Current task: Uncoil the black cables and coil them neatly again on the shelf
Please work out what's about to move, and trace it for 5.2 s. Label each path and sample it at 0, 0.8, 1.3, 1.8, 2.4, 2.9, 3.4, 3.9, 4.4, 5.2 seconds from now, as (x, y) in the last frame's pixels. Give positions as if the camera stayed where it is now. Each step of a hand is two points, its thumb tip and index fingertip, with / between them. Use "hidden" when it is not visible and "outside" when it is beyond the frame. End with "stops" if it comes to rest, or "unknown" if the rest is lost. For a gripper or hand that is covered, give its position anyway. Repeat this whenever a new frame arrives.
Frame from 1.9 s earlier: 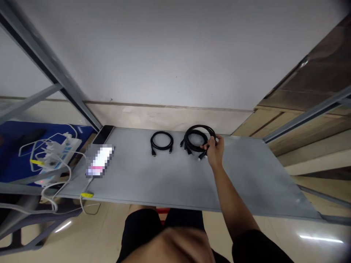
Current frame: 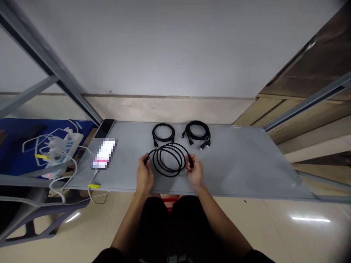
black coiled cable: (169, 159) (179, 159) (171, 171) (171, 176) (165, 169) (172, 166) (176, 169) (171, 163) (174, 162) (165, 130)
left hand: (148, 160)/(148, 155) (146, 163)/(145, 165) (175, 165)/(174, 166) (178, 176)/(175, 171) (149, 165)/(154, 167) (162, 167)/(168, 155) (169, 161)/(171, 157) (161, 155)/(164, 155) (161, 162)/(166, 148) (159, 134)/(158, 122)
right hand: (195, 156)/(186, 158) (221, 152)/(217, 151) (170, 173)/(174, 169) (168, 178)/(172, 172) (192, 167)/(192, 169) (180, 157)/(178, 155) (180, 152)/(176, 154) (179, 153)/(174, 149) (177, 148)/(174, 150) (209, 134)/(210, 127)

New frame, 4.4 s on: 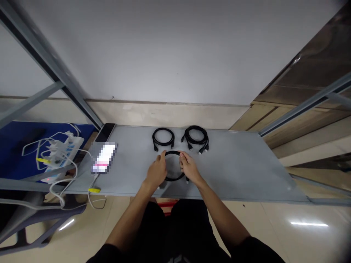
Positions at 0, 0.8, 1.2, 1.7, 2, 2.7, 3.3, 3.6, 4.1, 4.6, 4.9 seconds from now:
black coiled cable: (174, 166) (165, 135) stops
black coiled cable: (196, 137) (198, 136) (205, 136) (180, 155) (181, 155) (198, 166) (176, 163) (175, 160) (173, 159) (175, 158) (176, 159)
left hand: (161, 166)/(166, 152) (159, 138)/(158, 126) (162, 132)/(162, 125) (177, 160)/(172, 159) (174, 157)/(170, 159) (203, 185)/(198, 171) (164, 154)/(165, 149) (158, 152)/(160, 147) (146, 149)/(148, 146) (154, 152)/(155, 153) (151, 150)/(153, 151)
right hand: (177, 152)/(174, 154) (207, 139)/(208, 132) (213, 134)/(215, 129) (190, 155)/(186, 155) (184, 157)/(183, 158) (192, 148)/(189, 151) (188, 157)/(183, 164) (191, 156)/(184, 155) (206, 158)/(198, 150) (193, 162)/(190, 164) (205, 160)/(200, 170)

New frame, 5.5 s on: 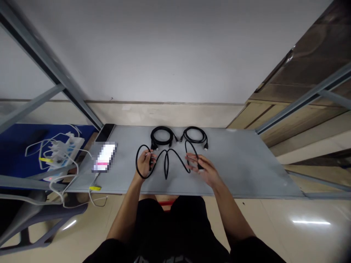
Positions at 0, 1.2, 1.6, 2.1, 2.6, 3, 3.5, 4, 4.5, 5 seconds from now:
black coiled cable: (167, 160) (176, 171) (176, 164) (175, 165) (178, 170) (178, 166) (177, 164) (176, 166) (171, 160) (172, 163)
left hand: (153, 151)/(152, 153) (174, 165)/(177, 163) (158, 159)/(161, 161) (164, 164)/(169, 156) (175, 157)/(179, 159) (166, 162)/(168, 157) (168, 156)/(172, 150) (170, 151)/(174, 148) (165, 147)/(168, 143) (167, 150)/(172, 146)
right hand: (197, 160)/(191, 159) (174, 168)/(178, 169) (188, 160)/(188, 158) (185, 157)/(183, 156) (183, 153)/(180, 153) (185, 152)/(180, 150) (183, 151)/(178, 150) (182, 149)/(180, 150) (185, 155)/(183, 157) (186, 155)/(185, 160)

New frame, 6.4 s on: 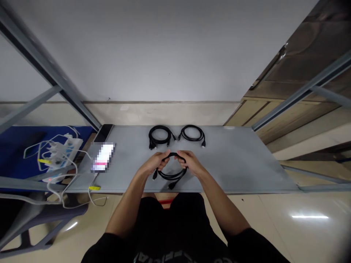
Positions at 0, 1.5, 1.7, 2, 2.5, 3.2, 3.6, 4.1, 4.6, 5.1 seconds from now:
black coiled cable: (172, 167) (161, 134) stops
black coiled cable: (192, 134) (192, 134) (192, 134) (192, 134) (194, 134) (189, 144) (180, 157) (186, 155) (203, 166) (174, 161)
left hand: (172, 149)/(165, 162) (160, 133)/(156, 129) (161, 132)/(157, 129) (159, 132)/(155, 130) (157, 132)/(150, 129) (181, 154)/(175, 151) (176, 156)/(174, 154) (179, 160)/(177, 157) (204, 182)/(201, 171) (163, 154)/(162, 149)
right hand: (176, 150)/(176, 160) (167, 134)/(167, 128) (165, 133)/(164, 133) (170, 127)/(173, 131) (199, 136)/(201, 135) (201, 146)/(194, 139) (186, 160)/(179, 145) (190, 149)/(188, 153) (199, 149)/(192, 155) (188, 159)/(183, 164)

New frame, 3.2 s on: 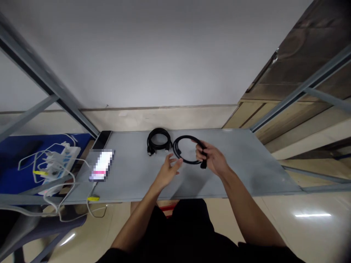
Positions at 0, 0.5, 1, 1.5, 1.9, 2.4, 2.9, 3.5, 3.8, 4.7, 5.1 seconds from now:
black coiled cable: (189, 150) (180, 164) (187, 161) (204, 171) (175, 167) (174, 164) (171, 165) (170, 167) (175, 164) (170, 169) (170, 173)
left hand: (182, 159)/(176, 156) (177, 161)/(175, 160) (181, 166)/(178, 163) (207, 189)/(203, 177) (163, 160)/(162, 155) (148, 159)/(148, 154) (153, 156)/(156, 162) (157, 158)/(156, 152) unknown
right hand: (201, 151)/(194, 144) (187, 167)/(180, 151) (191, 154)/(188, 158) (199, 153)/(192, 160) (189, 165)/(184, 169) (194, 169)/(194, 164) (186, 165)/(186, 151) (181, 166)/(183, 147) (198, 163)/(191, 148) (182, 166)/(183, 164) (170, 175)/(172, 170)

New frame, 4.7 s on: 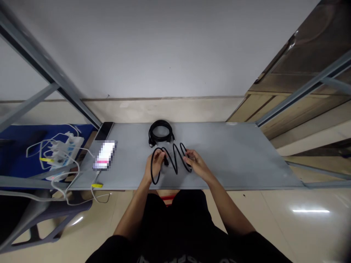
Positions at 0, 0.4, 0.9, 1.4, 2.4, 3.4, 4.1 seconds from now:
black coiled cable: (171, 160) (171, 164) (170, 166) (162, 174) (175, 164) (175, 166) (173, 164)
left hand: (165, 152)/(165, 156) (175, 156)/(177, 154) (173, 164)/(173, 158) (167, 167)/(170, 168) (166, 158)/(166, 153) unknown
right hand: (182, 157)/(184, 156) (170, 166)/(173, 162) (175, 162)/(179, 165) (172, 169)/(178, 174) (181, 152)/(177, 149) (178, 151)/(172, 152) (181, 154)/(181, 157)

